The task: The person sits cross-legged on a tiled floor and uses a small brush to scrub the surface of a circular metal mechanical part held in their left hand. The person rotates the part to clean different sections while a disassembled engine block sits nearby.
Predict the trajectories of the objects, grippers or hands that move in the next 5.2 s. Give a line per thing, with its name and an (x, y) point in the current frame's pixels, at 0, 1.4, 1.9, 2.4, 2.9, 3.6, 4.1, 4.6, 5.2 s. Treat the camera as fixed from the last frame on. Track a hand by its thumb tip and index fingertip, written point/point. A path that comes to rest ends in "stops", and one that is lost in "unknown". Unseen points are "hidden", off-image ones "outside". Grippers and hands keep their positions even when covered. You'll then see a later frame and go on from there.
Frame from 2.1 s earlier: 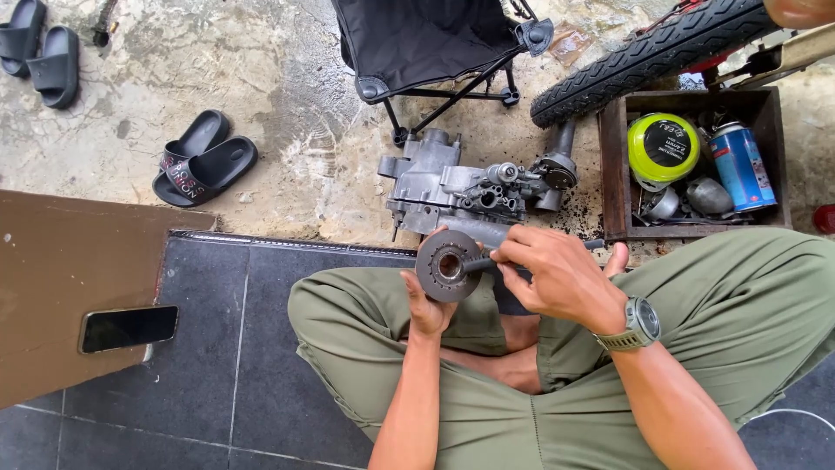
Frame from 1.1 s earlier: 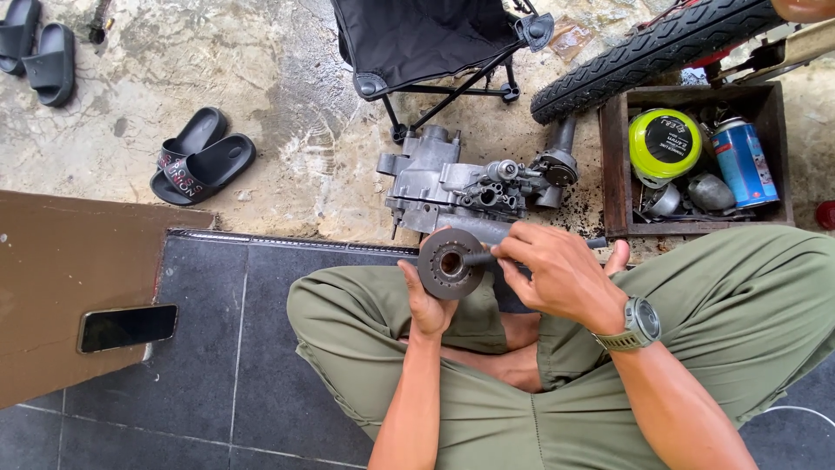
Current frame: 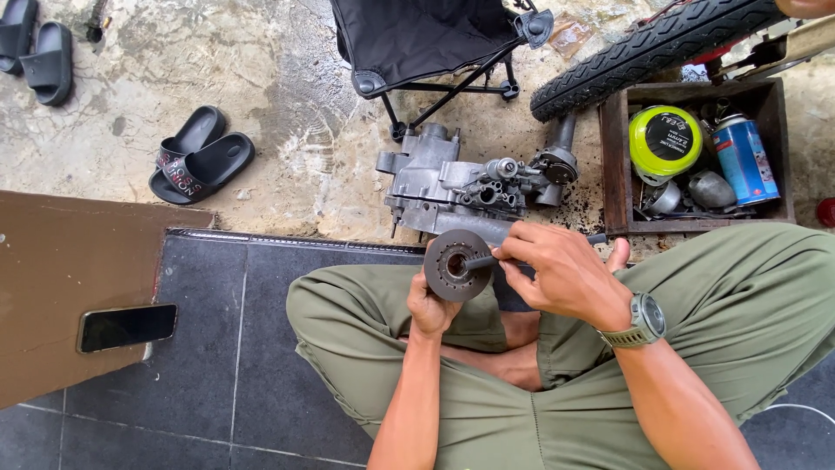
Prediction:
round metal pulley disc: (458, 265) (458, 268) (469, 273) (471, 274) (429, 253) (444, 253) (448, 256) (464, 261) (464, 267)
small dark scrub brush: (489, 261) (496, 248) (491, 247) (493, 244) (513, 218) (490, 240) (492, 247) (466, 223) (467, 224)
left hand: (432, 266)/(439, 275) (434, 272)/(446, 262) (445, 278)/(463, 255) (446, 276)/(466, 252) (387, 266)/(413, 227) (406, 264)/(424, 232) (404, 265)/(435, 234) (428, 264)/(454, 268) (424, 273)/(439, 268)
right hand: (505, 263)/(507, 267) (512, 256)/(518, 260) (504, 254)/(510, 259) (510, 250)/(509, 256) (531, 226)/(526, 219) (506, 246)/(505, 239) (506, 252)/(502, 245) (466, 305)/(469, 209) (470, 307)/(472, 215)

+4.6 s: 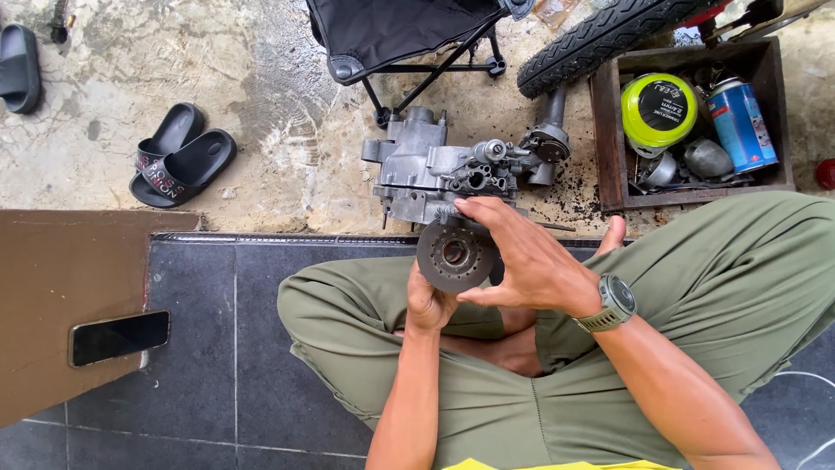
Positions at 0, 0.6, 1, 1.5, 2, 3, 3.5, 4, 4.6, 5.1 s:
small dark scrub brush: (453, 214) (454, 215) (457, 215) (457, 216) (480, 215) (461, 243) (471, 225) (458, 240) (471, 229) (471, 235)
left hand: (418, 257)/(445, 260) (417, 265)/(432, 258) (408, 268)/(418, 257) (433, 262)/(437, 242) (440, 264)/(436, 235) (442, 263)/(446, 239) (437, 260)/(441, 236) (440, 261)/(445, 233) (441, 264)/(450, 235) (444, 266)/(452, 233)
right hand: (458, 299)/(454, 199) (462, 301)/(458, 206) (461, 300)/(458, 205) (462, 300)/(459, 202) (481, 247)/(485, 204) (479, 249)/(480, 254) (489, 235)/(492, 239) (477, 247)/(477, 254) (485, 241)/(485, 244) (485, 246)/(488, 248)

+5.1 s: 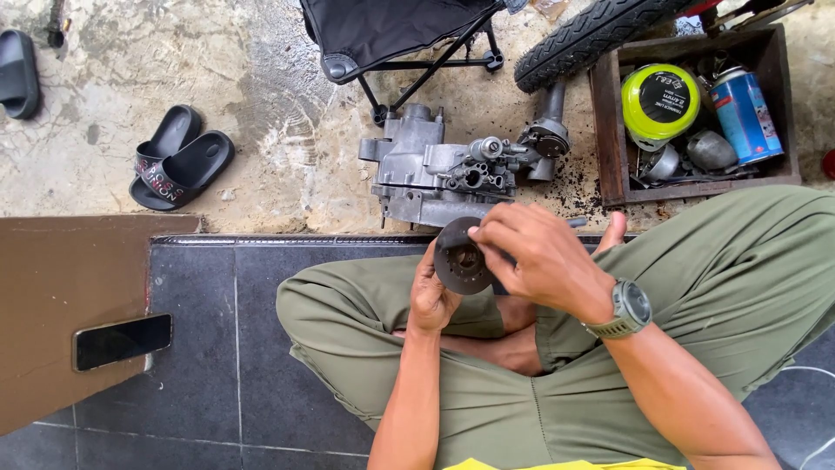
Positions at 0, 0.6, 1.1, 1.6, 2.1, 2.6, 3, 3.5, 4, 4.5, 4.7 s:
round metal pulley disc: (465, 257) (471, 258) (469, 260) (466, 257) (446, 251) (445, 238) (449, 235) stops
small dark scrub brush: (466, 235) (478, 230) (481, 229) (534, 192) (525, 196) (517, 202) (496, 226) (494, 233) (495, 240) (493, 250) (496, 242)
left hand: (440, 266)/(448, 232) (446, 264)/(457, 236) (440, 267)/(452, 237) (433, 260)/(454, 238) (421, 283)/(416, 233) (478, 275)/(403, 214) (483, 270)/(411, 217) (492, 261)/(413, 204) (490, 265)/(413, 201) stops
right hand: (480, 246)/(483, 247) (496, 238)/(497, 243) (498, 234)/(498, 242) (546, 201)/(538, 194) (538, 202)/(531, 190) (526, 206)/(521, 196) (503, 227)/(500, 225) (506, 242)/(506, 240) (502, 243)/(501, 244) (501, 255)/(503, 254) (505, 247)/(503, 250)

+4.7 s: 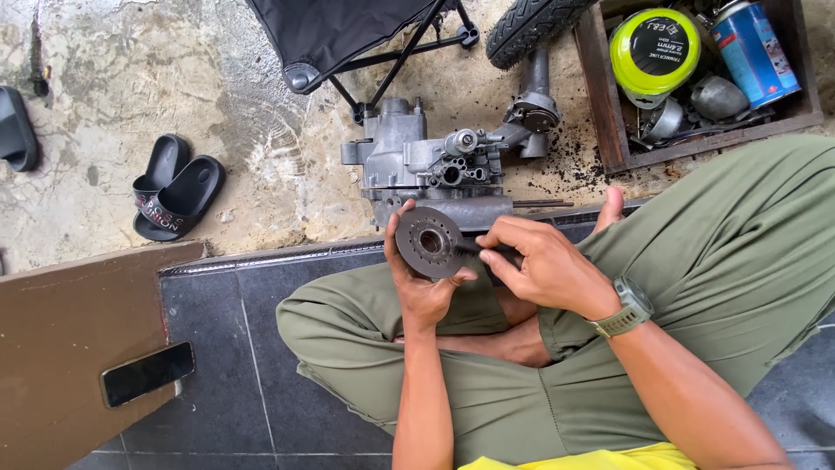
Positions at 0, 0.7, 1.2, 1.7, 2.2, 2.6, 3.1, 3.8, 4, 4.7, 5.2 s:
small dark scrub brush: (476, 247) (477, 245) (477, 249) (474, 251) (473, 257) (475, 247) (474, 248) (471, 258) (470, 266) (470, 257) (468, 257)
left hand: (477, 273)/(390, 213) (475, 278)/(391, 214) (472, 279)/(390, 212) (469, 281)/(389, 212) (466, 282)/(390, 211) (465, 282)/(389, 210) (465, 286)/(393, 211) (457, 291)/(391, 212) (456, 293)/(391, 212) (449, 289)/(387, 211) (444, 287)/(382, 219)
right hand: (486, 250)/(485, 254) (485, 249)/(484, 249) (483, 253)/(482, 249) (481, 256)/(481, 253) (480, 259)/(480, 259) (483, 250)/(480, 252) (482, 250)/(480, 252) (477, 261)/(479, 260) stops

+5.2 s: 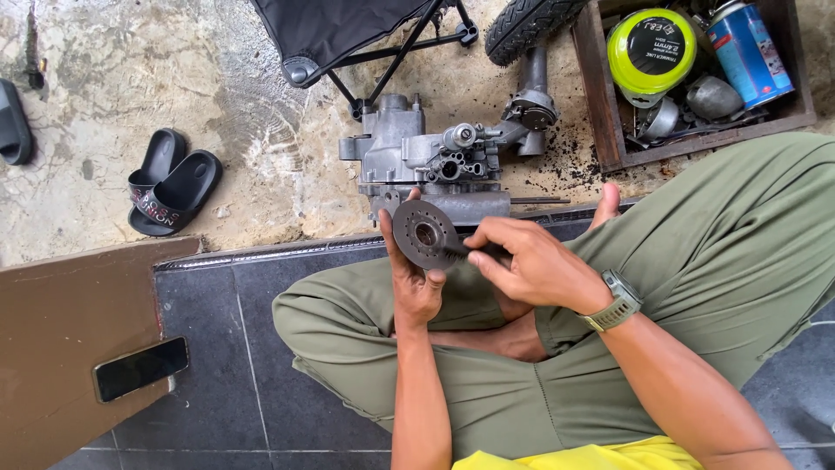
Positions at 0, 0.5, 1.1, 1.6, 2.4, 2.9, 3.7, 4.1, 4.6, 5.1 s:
left hand: (442, 278)/(380, 210) (441, 273)/(375, 218) (440, 269)/(382, 221) (454, 265)/(369, 221) (443, 271)/(380, 213) stops
right hand: (475, 257)/(474, 253) (471, 254)/(469, 248) (469, 255)/(466, 255) (471, 258)/(466, 246) (468, 253)/(458, 249) (467, 254)/(459, 253) (471, 251)/(462, 249) (468, 253)/(456, 248) (472, 249)/(460, 239) (474, 245)/(458, 237)

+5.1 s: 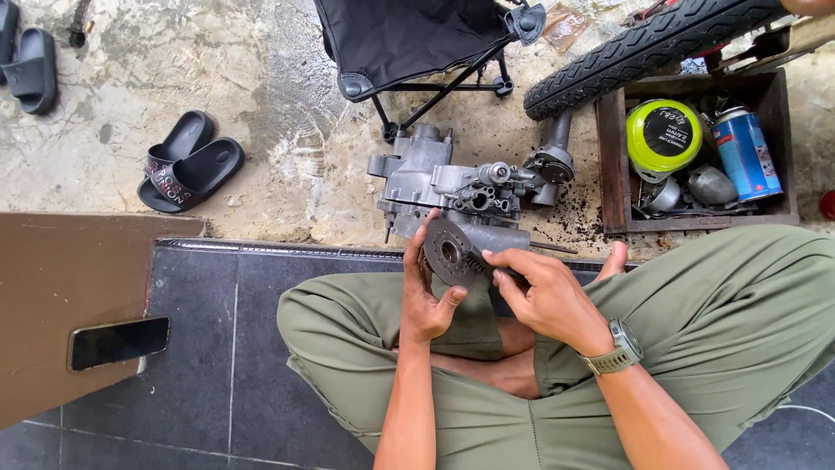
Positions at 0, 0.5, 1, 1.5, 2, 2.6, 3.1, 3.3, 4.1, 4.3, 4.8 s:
right hand: (498, 272)/(484, 262) (498, 271)/(485, 264) (501, 271)/(490, 263) (500, 267)/(485, 263) (500, 272)/(489, 263) (500, 275)/(486, 267) (500, 269)/(486, 263) (499, 269)/(485, 260) (500, 266)/(483, 258) (494, 279)/(478, 270) (493, 281)/(476, 279)

